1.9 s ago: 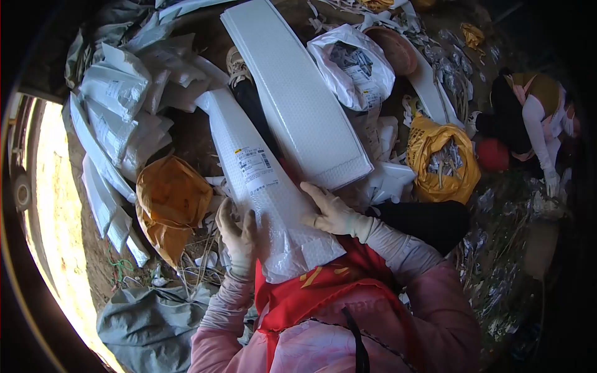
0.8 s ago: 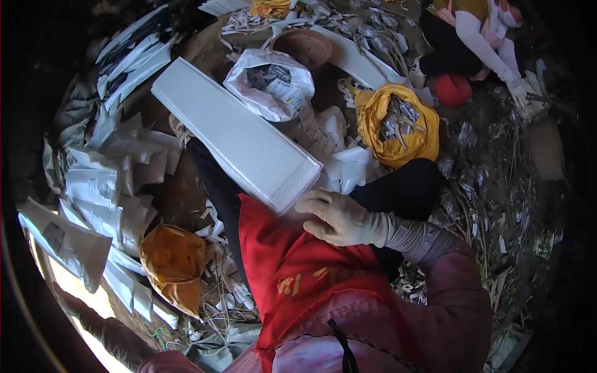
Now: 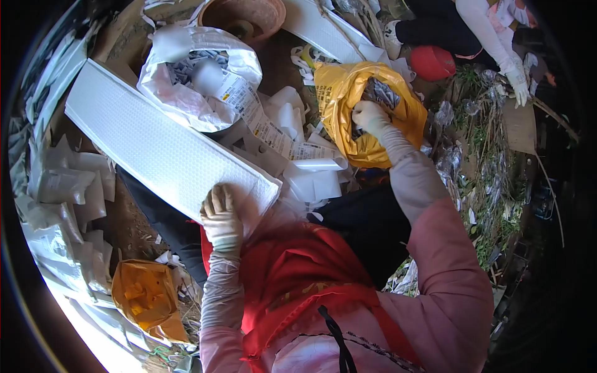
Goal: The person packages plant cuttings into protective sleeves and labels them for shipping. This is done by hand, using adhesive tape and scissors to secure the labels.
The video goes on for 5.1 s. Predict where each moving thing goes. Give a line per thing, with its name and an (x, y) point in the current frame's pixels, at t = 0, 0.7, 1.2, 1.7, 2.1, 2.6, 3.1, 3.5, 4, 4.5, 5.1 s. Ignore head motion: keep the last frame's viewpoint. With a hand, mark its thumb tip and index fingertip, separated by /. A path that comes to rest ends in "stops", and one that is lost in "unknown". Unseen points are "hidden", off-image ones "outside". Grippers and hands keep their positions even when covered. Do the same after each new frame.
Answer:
white bubble mailer: (168, 149) (168, 149) (168, 149) (151, 154) (147, 168) (142, 170) (140, 168) (138, 170) (142, 186) (137, 186) (122, 206)
forked cutting with wrapped roots: hidden hidden hidden hidden hidden (452, 201) (456, 205) (465, 218) (325, 304) (330, 298) (303, 268)
left hand: (231, 210)/(222, 185) (226, 211)/(214, 186) (227, 208)/(216, 186) (230, 224)/(205, 199) (221, 245)/(201, 221) (201, 239)/(186, 217) (208, 222)/(200, 210) (195, 235)/(179, 212) (212, 259)/(201, 244) (228, 257)/(223, 246) (227, 269)/(219, 256)
right hand: (356, 117)/(356, 113) (181, 68)/(182, 64) (190, 83)/(182, 77) (236, 210)/(242, 209) (255, 263)/(254, 251) (458, 207)/(467, 207) (450, 205)/(447, 207) (458, 242)/(458, 239) (364, 323)/(372, 310) (346, 311)/(337, 309) (304, 283)/(299, 279)

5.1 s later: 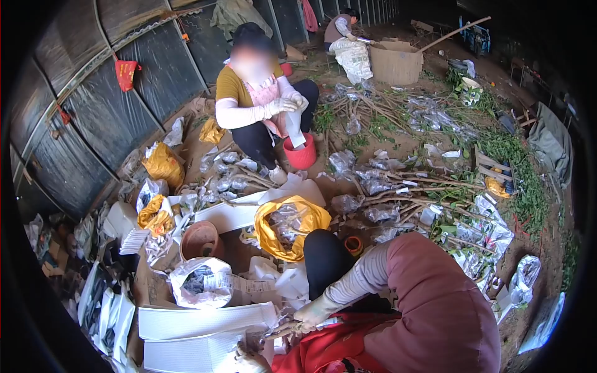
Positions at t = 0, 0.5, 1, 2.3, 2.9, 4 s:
white bubble mailer: (196, 354) (202, 357) (192, 354) (200, 348) (203, 348) (210, 348)
forked cutting with wrapped roots: (294, 327) (286, 330) (285, 333) (287, 329) (287, 320) (279, 317)
left hand: (250, 348)/(244, 345) (244, 353)/(236, 351) (258, 351)/(257, 349) (270, 340)/(273, 340) (260, 341)/(265, 331) (310, 322)/(313, 315)
right hand: (303, 335)/(302, 335) (296, 333)/(298, 334) (285, 336)/(293, 336) (271, 340)/(275, 342) (333, 297)/(345, 288) (318, 280)/(324, 279)

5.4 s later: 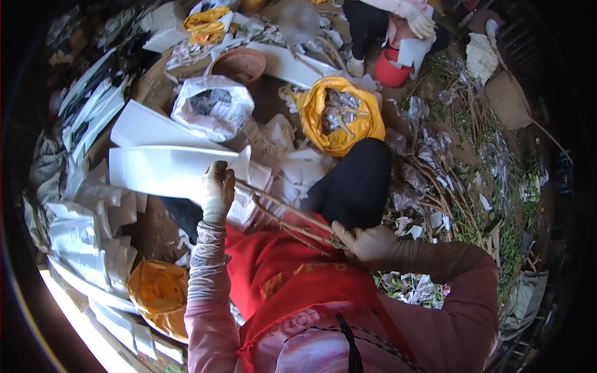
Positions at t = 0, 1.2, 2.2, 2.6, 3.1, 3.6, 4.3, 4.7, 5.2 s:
white bubble mailer: (177, 172) (193, 209) (182, 219) (190, 217) (204, 219) (194, 224) (171, 236) (181, 236) (179, 226)
forked cutting with wrapped roots: (275, 210) (267, 243) hidden hidden hidden hidden hidden hidden hidden
left hand: (230, 171)/(227, 168) (216, 251)/(188, 245) (227, 242)/(232, 241) (226, 230)/(228, 226) (220, 232)/(217, 224) (210, 266)/(202, 255) (190, 279)/(185, 277) (210, 282)/(212, 283) (214, 269)/(208, 263)
right hand: (346, 255)/(337, 223) (233, 231)/(220, 219) (236, 249)/(235, 244) (235, 246)/(237, 244) (236, 276)/(236, 271) (250, 267)/(251, 265) (226, 230)/(219, 229) (233, 231)/(244, 232) (218, 253)/(224, 226)

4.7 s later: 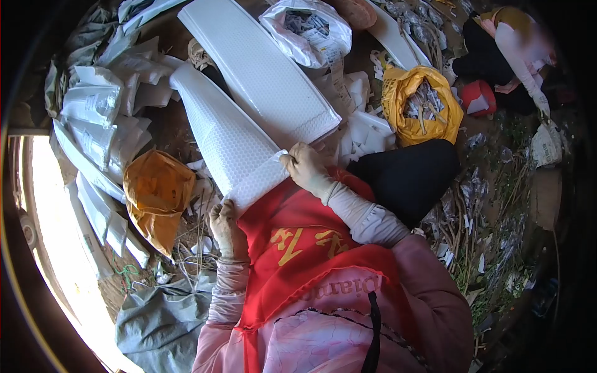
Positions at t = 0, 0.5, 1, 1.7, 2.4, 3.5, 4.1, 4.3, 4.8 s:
white bubble mailer: (224, 138) (226, 126) (232, 126) (251, 124) (251, 124) (251, 124) (227, 137) (206, 132) (206, 129)
strip of shipping labels: (338, 84) (338, 84) (338, 84) (354, 91) (341, 85) (342, 70) stops
shipping label: hidden hidden hidden hidden (377, 135) (511, 228) (226, 104) (214, 154) (212, 156)
left hand: (228, 202)/(229, 204) (239, 190)/(234, 180) (212, 170)/(204, 170) (353, 173)/(359, 161) (354, 110)/(365, 113) (337, 153)/(333, 138) (344, 191)/(342, 184) (345, 192)/(347, 183) (330, 210)/(331, 202)
right hand: (281, 159)/(292, 165) (253, 174)/(272, 149) (363, 122)/(374, 109) (392, 142)/(396, 134) (392, 151)/(390, 139) (529, 191)/(535, 161) (217, 96)/(223, 72) (212, 144)/(213, 117) (213, 178)/(208, 160)

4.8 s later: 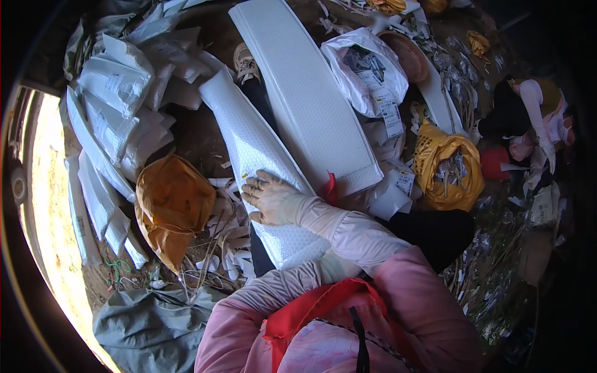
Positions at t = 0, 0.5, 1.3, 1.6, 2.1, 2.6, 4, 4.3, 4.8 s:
white bubble mailer: (261, 168) (264, 185) (153, 139) (91, 132) hidden hidden hidden hidden hidden
white bubble mailer: (306, 98) (306, 98) (306, 98) (306, 98) (306, 98) (306, 98) (340, 108) (381, 110) (328, 98)
shipping label: (254, 191) (251, 197) (125, 171) hidden hidden hidden hidden hidden hidden
small white packet: hidden hidden hidden hidden (458, 170) (441, 142) hidden hidden hidden
left hand: (367, 270)/(366, 261) (258, 223)/(268, 219) (170, 264)/(157, 211) (72, 171)/(63, 168) (360, 244)/(355, 236) (357, 180)/(361, 157) (369, 180)/(374, 149) (372, 177)/(374, 151) (335, 157)/(338, 138)
right hand: (253, 217)/(247, 194) (307, 239)/(316, 210) (360, 265)/(387, 219) (410, 210)/(412, 203) (461, 168)/(463, 169) (441, 136)/(439, 130) (365, 169)/(364, 168) (407, 220)/(410, 213) (462, 288)/(469, 295)

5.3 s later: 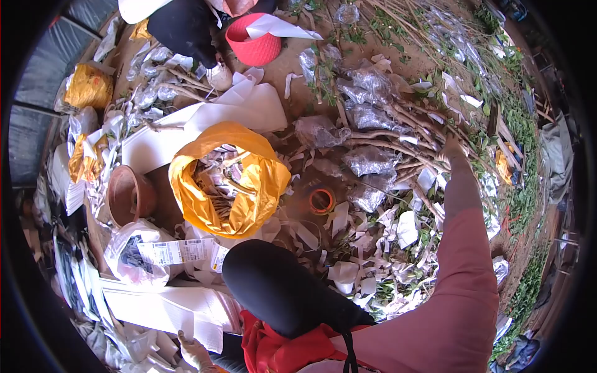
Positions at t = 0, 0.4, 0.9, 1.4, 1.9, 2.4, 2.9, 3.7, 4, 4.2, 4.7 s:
white bubble mailer: (163, 312) (161, 312) (151, 330) (153, 336) (151, 335) (157, 338) (156, 329) (176, 337) (164, 357) (163, 353) (150, 338)
forked cutting with wrapped roots: (420, 135) (415, 145) (262, 327) (260, 354) (265, 352) (257, 345) (250, 347) (239, 352) (236, 357) (236, 357) (240, 361)
left hand: (191, 343)/(178, 332) (196, 343)/(181, 333) (178, 344)/(172, 340) (192, 342)/(186, 337) (193, 344)/(186, 337) (203, 340)/(187, 334) (207, 337)/(193, 338) (232, 333)/(236, 328) (202, 339)/(184, 330) (203, 323)/(194, 315) (206, 339)/(207, 337)
right hand: (436, 157)/(449, 133) (425, 173)/(439, 160) (357, 357)/(345, 336) outside/(313, 350) (322, 371)/(326, 351) (308, 364)/(319, 342) (294, 369)/(308, 350) (282, 372)/(287, 350) (280, 370)/(281, 347) (283, 368)/(282, 348) outside/(281, 352)

